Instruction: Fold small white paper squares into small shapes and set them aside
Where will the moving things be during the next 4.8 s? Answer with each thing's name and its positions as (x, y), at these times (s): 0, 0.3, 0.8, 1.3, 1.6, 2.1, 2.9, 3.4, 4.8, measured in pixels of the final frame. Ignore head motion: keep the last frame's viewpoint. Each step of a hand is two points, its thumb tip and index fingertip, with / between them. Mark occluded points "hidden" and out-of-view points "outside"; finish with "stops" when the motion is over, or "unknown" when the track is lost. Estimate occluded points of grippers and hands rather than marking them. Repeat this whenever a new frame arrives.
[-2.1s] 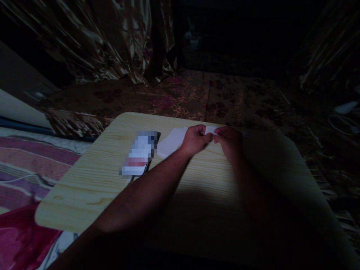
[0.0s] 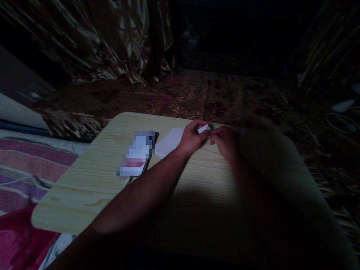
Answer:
small folded white paper: (204, 129) (206, 133) (207, 135) (207, 136) (207, 136) (207, 136) (208, 136) (207, 136) (204, 130)

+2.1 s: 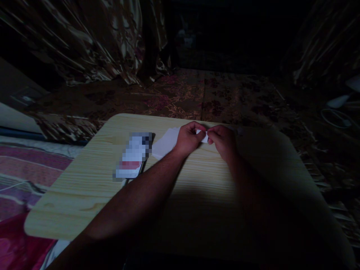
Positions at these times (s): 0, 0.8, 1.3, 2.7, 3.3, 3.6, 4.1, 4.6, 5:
small folded white paper: (204, 136) (204, 135) (203, 135) (200, 129) (202, 128) (201, 127) (203, 129) stops
left hand: (206, 133)/(205, 131) (208, 134)/(205, 134) (208, 134)/(205, 133) (206, 132)/(203, 130) (205, 133)/(200, 124) (204, 132)/(199, 124) (206, 134)/(200, 125) (209, 137)/(203, 126) (210, 137)/(203, 128)

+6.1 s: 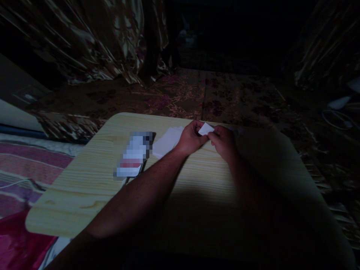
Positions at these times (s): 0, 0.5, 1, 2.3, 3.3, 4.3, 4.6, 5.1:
small folded white paper: (206, 130) (206, 130) (207, 131) (207, 128) (209, 132) (205, 133) (204, 135) (202, 136)
left hand: (212, 138)/(205, 128) (212, 138)/(206, 129) (213, 140)/(206, 129) (211, 136)/(205, 128) (208, 135)/(204, 134) (206, 127)/(207, 125) stops
right hand: (209, 134)/(211, 137) (209, 134)/(209, 136) (209, 134)/(208, 136) (210, 133)/(210, 137) (211, 128)/(212, 129) (209, 131)/(210, 128) (208, 134)/(207, 131) (205, 135)/(206, 134)

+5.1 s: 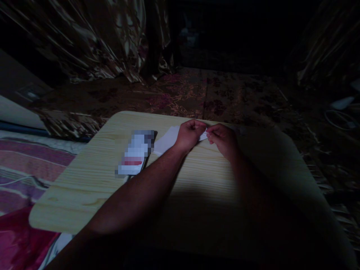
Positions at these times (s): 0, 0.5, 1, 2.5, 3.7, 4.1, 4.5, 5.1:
left hand: (207, 127)/(205, 127) (208, 130)/(206, 128) (209, 132)/(207, 129) (210, 134)/(207, 131) (209, 129)/(206, 130) stops

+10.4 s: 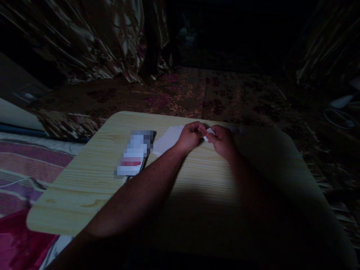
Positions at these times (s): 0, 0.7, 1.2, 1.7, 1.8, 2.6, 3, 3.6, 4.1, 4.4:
small folded white paper: (209, 134) (206, 130) (205, 127) stops
left hand: (208, 132)/(205, 133) (206, 125)/(203, 125) (208, 129)/(202, 132) (208, 129)/(203, 131) (208, 129)/(203, 131) (209, 130)/(202, 133) (209, 130)/(201, 133) (211, 130)/(201, 134) stops
right hand: (207, 134)/(207, 136) (209, 131)/(212, 129) (210, 130)/(212, 128) (211, 128)/(213, 127) (211, 129)/(213, 127) (211, 129)/(214, 127) (212, 129)/(213, 126) (212, 129)/(213, 127) stops

